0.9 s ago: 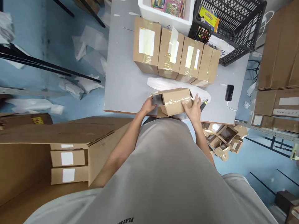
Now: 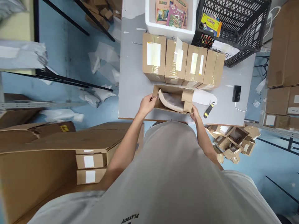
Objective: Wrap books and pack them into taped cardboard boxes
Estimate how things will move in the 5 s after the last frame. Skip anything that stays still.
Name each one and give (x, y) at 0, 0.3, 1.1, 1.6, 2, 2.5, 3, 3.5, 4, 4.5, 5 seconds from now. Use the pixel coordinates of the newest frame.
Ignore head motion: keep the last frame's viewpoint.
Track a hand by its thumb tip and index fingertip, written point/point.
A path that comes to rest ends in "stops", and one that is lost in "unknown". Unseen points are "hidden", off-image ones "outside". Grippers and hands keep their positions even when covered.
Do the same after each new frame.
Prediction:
opened cardboard box: (173, 100) (173, 103) (174, 102) (168, 102) (159, 98) stops
book with dragon cover: (171, 101) (171, 101) (167, 103) (173, 99) (192, 101) (193, 85) (204, 94) (192, 98) (144, 89) (168, 124) (154, 142)
white foam wrapping sheet: (172, 103) (172, 103) (167, 104) (173, 103) (185, 100) (182, 89) (167, 52) (193, 90) (192, 94) (145, 74) (145, 74)
left hand: (156, 98)/(156, 101) (157, 98)/(157, 96) (159, 96)/(164, 88) (161, 91)/(164, 87) (156, 90)/(156, 77) (183, 95)/(180, 95) (187, 103)/(183, 84) (177, 98)/(176, 97) (138, 92)/(140, 91) (164, 115)/(165, 118) (185, 71)/(165, 90)
right hand: (190, 102)/(188, 102) (199, 104)/(197, 106) (176, 108)/(174, 108) (182, 113)/(183, 112) (198, 110)/(195, 104) (202, 97)/(206, 89) (205, 97)/(201, 95) (217, 100)/(205, 97) (198, 102)/(202, 98) (173, 113)/(175, 99) (171, 125)/(178, 122)

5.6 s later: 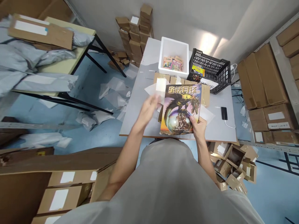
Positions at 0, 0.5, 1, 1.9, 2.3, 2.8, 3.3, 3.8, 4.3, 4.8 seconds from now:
book with dragon cover: (180, 109) (185, 104) (191, 100) (185, 98) (182, 107) (178, 103) (185, 105) (179, 100) (186, 103) (189, 111)
left hand: (161, 94)/(164, 95) (176, 108)/(176, 112) (187, 121)/(187, 112) unknown
right hand: (188, 115)/(188, 119) (193, 111)/(190, 111) (183, 108)/(187, 105) (180, 109)/(184, 100) (194, 106)/(191, 104) (190, 103)/(189, 101) (188, 105)/(186, 106) (183, 107)/(185, 102) (193, 105)/(191, 103) (196, 111)/(194, 107)

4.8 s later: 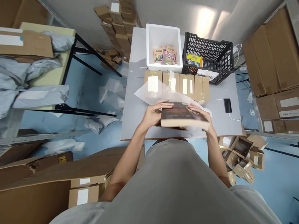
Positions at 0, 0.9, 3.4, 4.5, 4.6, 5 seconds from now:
book with dragon cover: (183, 116) (184, 110) (172, 111) (191, 107) (192, 108) (195, 91)
left hand: (172, 112)/(171, 108) (167, 108)/(170, 103) unknown
right hand: (190, 116)/(189, 110) (201, 102)/(191, 106) (161, 123)/(165, 118) (209, 106)/(203, 107) (210, 105)/(204, 106) (209, 95)/(208, 87)

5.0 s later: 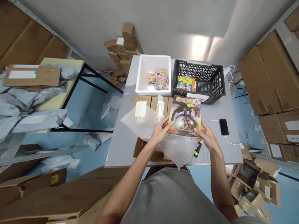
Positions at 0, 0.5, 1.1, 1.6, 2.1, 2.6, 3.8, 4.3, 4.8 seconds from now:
book with dragon cover: (185, 116) (190, 78) (200, 87) stops
white foam wrapping sheet: (164, 134) (164, 134) (166, 136) (152, 154) (96, 211) outside (127, 193) (130, 200) (120, 213)
left hand: (175, 121)/(175, 117) (177, 85)/(174, 80) (154, 140)/(148, 139) (156, 150)/(155, 149) (119, 178)/(118, 175) (79, 197)/(75, 194) (120, 172)/(129, 159) (134, 175)/(134, 145) (135, 177)/(142, 159)
right hand: (193, 128)/(195, 116) (199, 90)/(203, 86) (192, 146)/(191, 144) (188, 157)/(189, 154) (155, 177)/(161, 162) (130, 201)/(139, 192) (164, 164)/(169, 155) (160, 172)/(168, 151) (157, 184)/(165, 163)

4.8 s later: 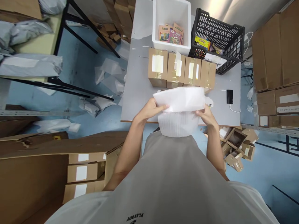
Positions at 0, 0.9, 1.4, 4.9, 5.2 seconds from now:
opened cardboard box: (177, 102) (177, 102) (176, 100) (221, 144) (228, 143)
white foam wrapping sheet: (179, 110) (171, 111) (172, 105) hidden hidden
left hand: (172, 107)/(170, 99) (156, 104)/(162, 106) (164, 101)/(168, 98) unknown
right hand: (191, 111)/(191, 105) (192, 108)/(184, 111) (182, 104)/(180, 106) (266, 168)/(256, 163) (272, 171)/(262, 165)

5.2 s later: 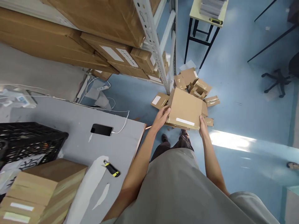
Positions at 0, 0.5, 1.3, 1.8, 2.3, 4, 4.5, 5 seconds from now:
opened cardboard box: (185, 110) (174, 112) stops
taped cardboard box with white labels: outside outside outside outside outside outside outside (95, 221)
left hand: (170, 109)/(170, 107) (169, 124)/(169, 117) outside outside outside outside outside outside
right hand: (200, 116)/(197, 114) (196, 115)/(192, 113) outside outside outside outside/(100, 206) outside unknown

